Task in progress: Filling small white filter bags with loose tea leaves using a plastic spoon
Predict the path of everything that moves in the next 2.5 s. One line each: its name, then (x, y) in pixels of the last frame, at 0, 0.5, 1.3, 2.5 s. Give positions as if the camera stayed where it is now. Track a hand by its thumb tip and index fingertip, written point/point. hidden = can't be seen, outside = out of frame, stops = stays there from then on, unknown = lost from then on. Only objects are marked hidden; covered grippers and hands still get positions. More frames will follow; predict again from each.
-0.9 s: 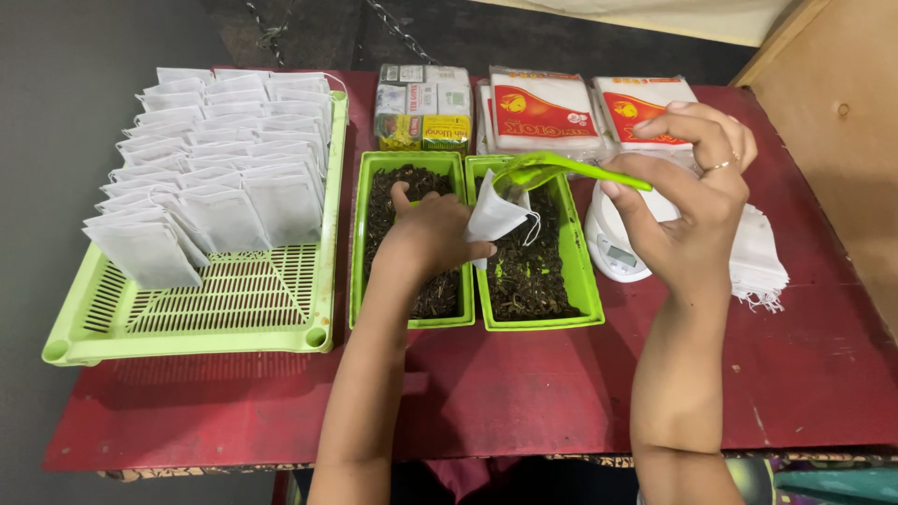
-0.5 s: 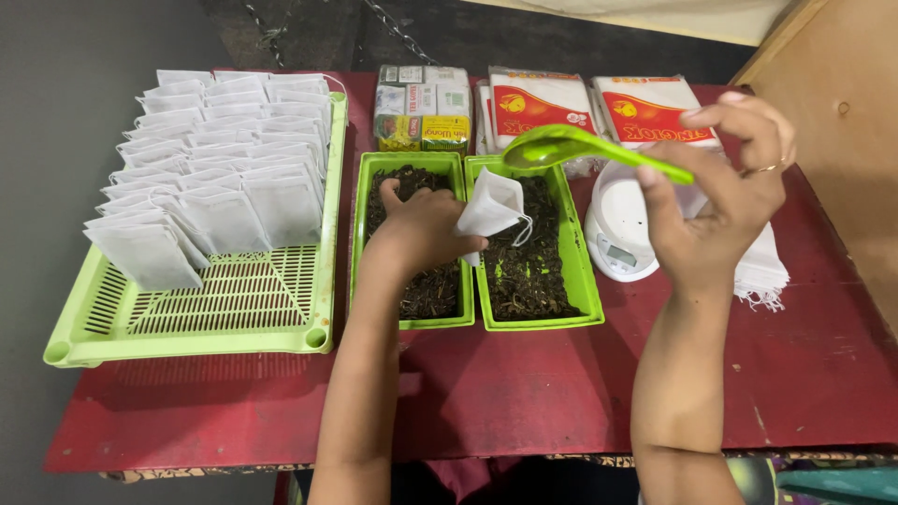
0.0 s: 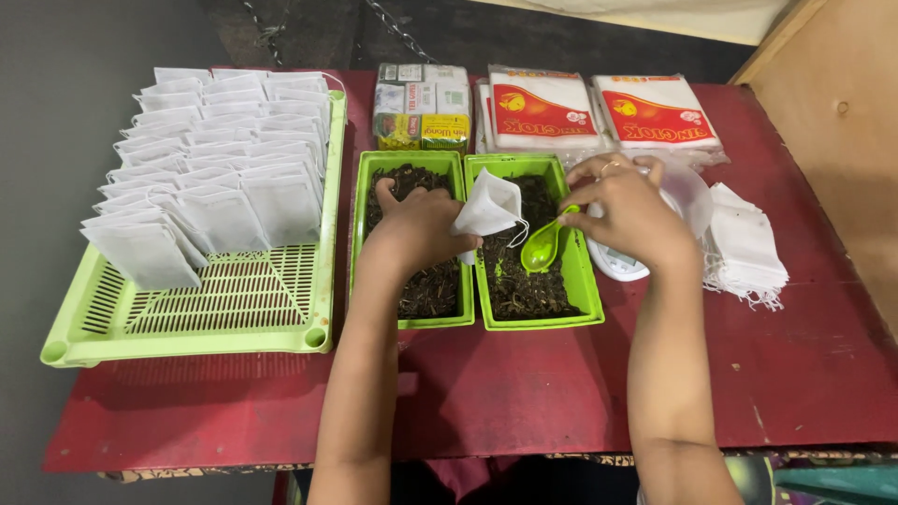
green plastic spoon: (549, 236) (557, 268) (549, 244) (539, 176)
left hand: (471, 240)/(458, 219) (473, 245)/(461, 224) (469, 246)/(457, 225) (491, 255)/(461, 255)
right hand: (563, 222)/(564, 213) (553, 248)/(559, 238) (563, 213)/(564, 212) (582, 181)/(585, 170)

